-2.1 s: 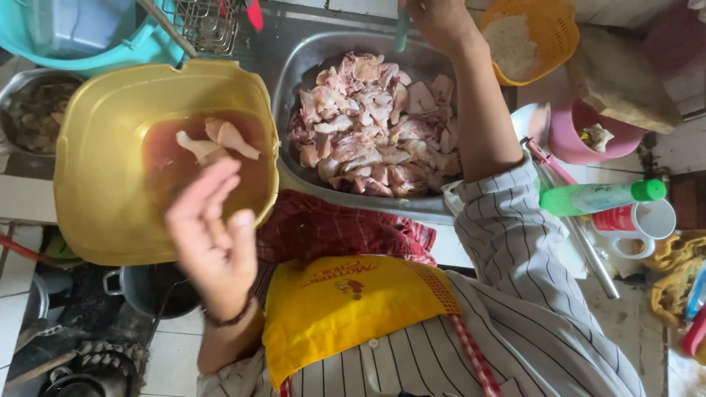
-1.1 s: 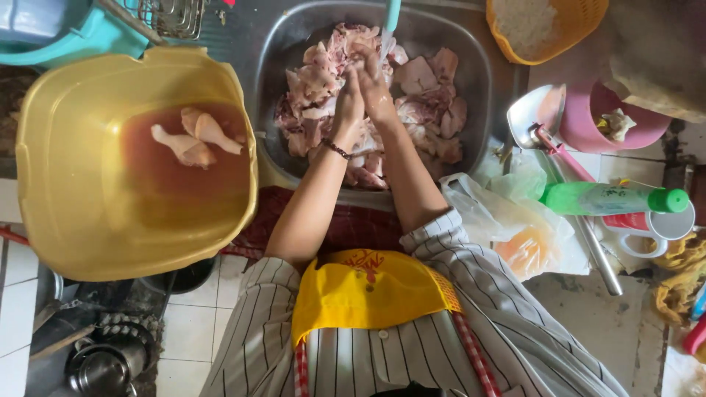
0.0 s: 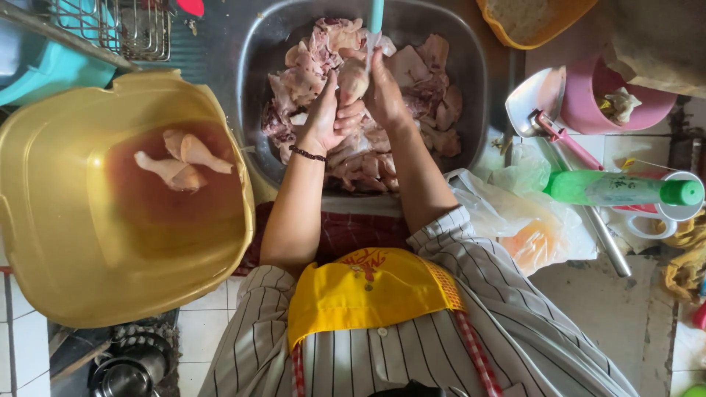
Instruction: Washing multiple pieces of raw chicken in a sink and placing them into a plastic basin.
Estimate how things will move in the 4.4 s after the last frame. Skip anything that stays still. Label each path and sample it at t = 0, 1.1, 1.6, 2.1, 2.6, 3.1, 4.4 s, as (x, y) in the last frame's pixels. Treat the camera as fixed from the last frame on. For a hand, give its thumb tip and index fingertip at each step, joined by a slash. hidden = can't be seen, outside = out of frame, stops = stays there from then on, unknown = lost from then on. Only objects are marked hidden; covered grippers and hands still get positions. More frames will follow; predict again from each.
brownish chicken drumstick: (352, 82) (350, 76) (181, 119) (153, 248) stops
raw chicken drumstick: hidden hidden hidden hidden (356, 59) (362, 72) (363, 79)
left hand: (333, 70)/(344, 102) (350, 89)/(355, 92) (204, 131)/(198, 78) (303, 59)/(313, 46) (354, 76)/(370, 81) (360, 88)/(369, 102) (358, 111)/(356, 112)
right hand: (366, 66)/(350, 51) (375, 87)/(371, 69) (425, 128)/(435, 120) (365, 127)/(367, 85) (351, 61)/(363, 49) (356, 64)/(357, 69) (347, 73)/(355, 76)

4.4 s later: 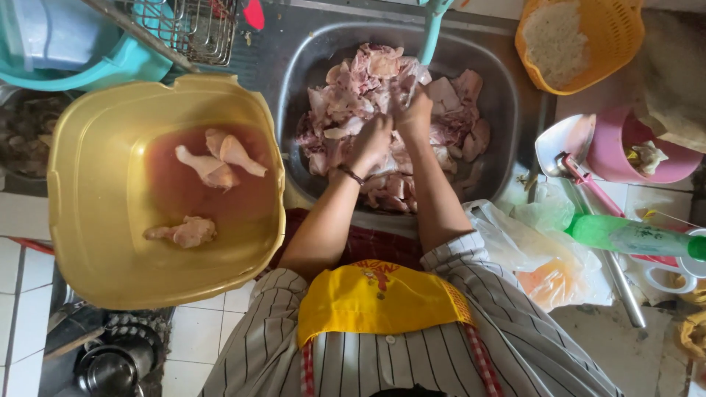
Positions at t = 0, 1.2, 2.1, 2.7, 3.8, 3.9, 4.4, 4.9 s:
brownish chicken drumstick: (188, 233) (188, 233) (188, 233) (188, 233) (190, 234) (195, 231) (146, 184) (177, 169)
raw chicken drumstick: (404, 97) (219, 168) stops
left hand: (390, 128)/(389, 129) (370, 115)/(369, 118) (407, 122)/(394, 108) (415, 133)/(409, 105) (340, 241)/(334, 216) (316, 263)/(316, 240) (208, 188)/(173, 170) (233, 180)/(208, 173)
right hand: (386, 91)/(392, 95) (383, 77)/(376, 75) (396, 92)/(415, 66) (405, 85)/(406, 91) (166, 234)/(174, 213) (174, 221)/(181, 214) (166, 167)/(165, 158) (223, 145)/(223, 136)

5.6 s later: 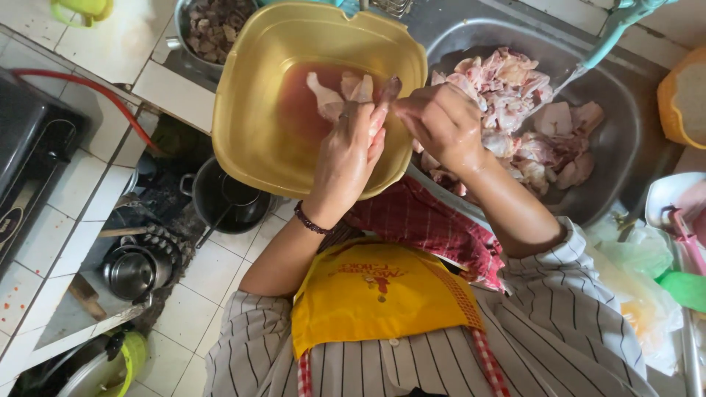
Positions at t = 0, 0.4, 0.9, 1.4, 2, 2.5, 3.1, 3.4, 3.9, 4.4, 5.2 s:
brownish chicken drumstick: (384, 99) (441, 131) (501, 116) (487, 105) (485, 113) (484, 111) (477, 113) (488, 121) (490, 120) (481, 132) (470, 119)
left hand: (385, 129)/(377, 107) (442, 162)/(437, 134) (486, 142)/(492, 124) (475, 126)/(487, 100) (465, 133)/(472, 116) (468, 135)/(478, 110) (479, 136)/(479, 109) (490, 142)/(486, 115) (486, 123)/(494, 110) (485, 139)/(492, 132) (471, 123)/(464, 121)
right hand: (398, 107)/(404, 103) (472, 142)/(466, 134) (517, 123)/(525, 116) (516, 121)/(521, 118) (500, 118)/(502, 113) (507, 117)/(511, 115) (520, 126)/(511, 126) (515, 109)/(507, 112) (507, 126)/(511, 137) (491, 134)/(491, 139) (493, 153)/(501, 159)

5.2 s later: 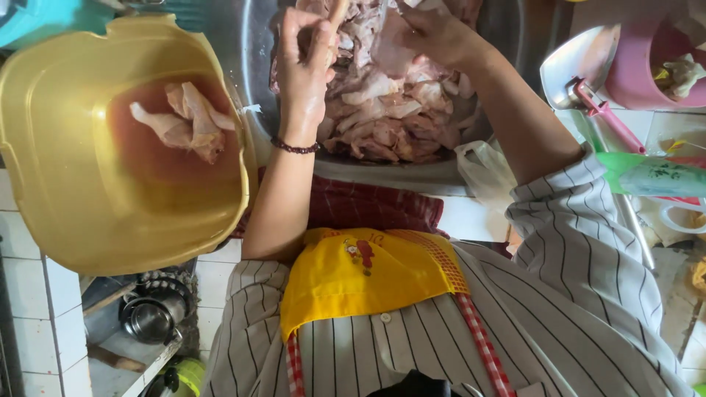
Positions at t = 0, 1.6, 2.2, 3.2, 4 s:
brownish chicken drumstick: (331, 22) outside hidden hidden hidden
left hand: (329, 29)/(321, 29) outside outside (337, 186)/(344, 191) outside

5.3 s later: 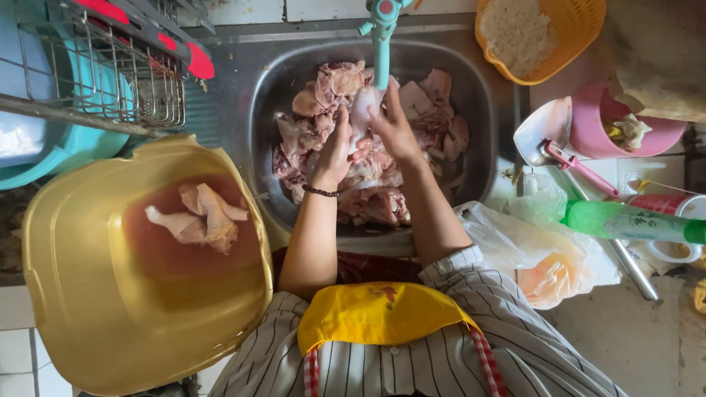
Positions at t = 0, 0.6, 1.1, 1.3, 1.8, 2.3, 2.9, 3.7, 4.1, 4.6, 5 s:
pale raw chicken drumstick: (363, 112) (369, 112) (365, 114) (364, 131) (359, 123) (357, 129) (351, 126) (351, 122) (355, 120) (361, 120) (365, 121)
left hand: (344, 103)/(366, 129) (368, 136)/(359, 98) (360, 109)/(360, 106) (351, 108)/(354, 101) (371, 140)/(359, 92) (369, 144)/(362, 102) (362, 141)/(358, 101) (356, 137)/(358, 101) (357, 138)/(359, 101) (364, 139)/(364, 95) (367, 137)/(364, 91)
right hand: (374, 99)/(373, 73) (362, 113)/(373, 90) (352, 125)/(358, 95) (371, 101)/(363, 106) (374, 105)/(379, 94) (367, 115)/(375, 110) (364, 114)/(371, 109) (367, 106)/(374, 101) (371, 101)/(378, 98) (385, 91)/(384, 93) (388, 88)/(380, 95)

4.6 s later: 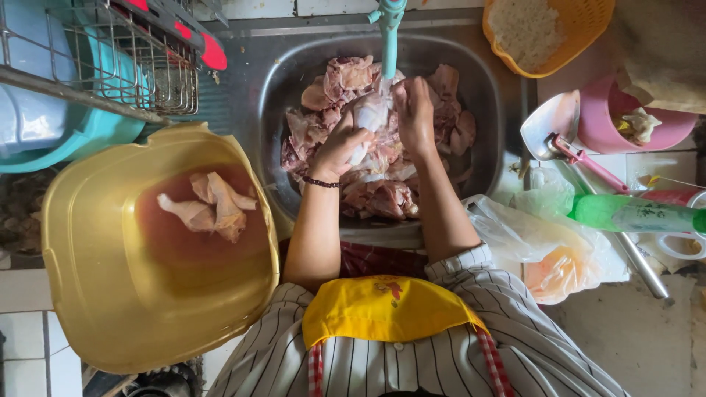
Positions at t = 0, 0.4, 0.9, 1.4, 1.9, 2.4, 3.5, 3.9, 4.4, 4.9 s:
pale raw chicken drumstick: (370, 118) (373, 119) (373, 121) (371, 134) (358, 135) (358, 134) (371, 134) (373, 134) (371, 137) (367, 139)
left hand: (373, 138)/(372, 94) (375, 136)/(373, 89) (379, 134)/(375, 99) (362, 108)/(373, 129) (350, 112)/(364, 114) (349, 110)/(362, 110) (379, 123)/(380, 121) (380, 125)/(381, 117) (362, 101)/(362, 107) (361, 103)/(358, 106)
right hand: (394, 89)/(393, 92) (397, 87)/(388, 94) (386, 98)/(385, 108) (381, 102)/(380, 115) (377, 115)/(382, 104) (390, 108)/(391, 107) (386, 107)/(397, 94) (406, 96)/(407, 93) (366, 113)/(370, 128) (365, 124)/(369, 134)

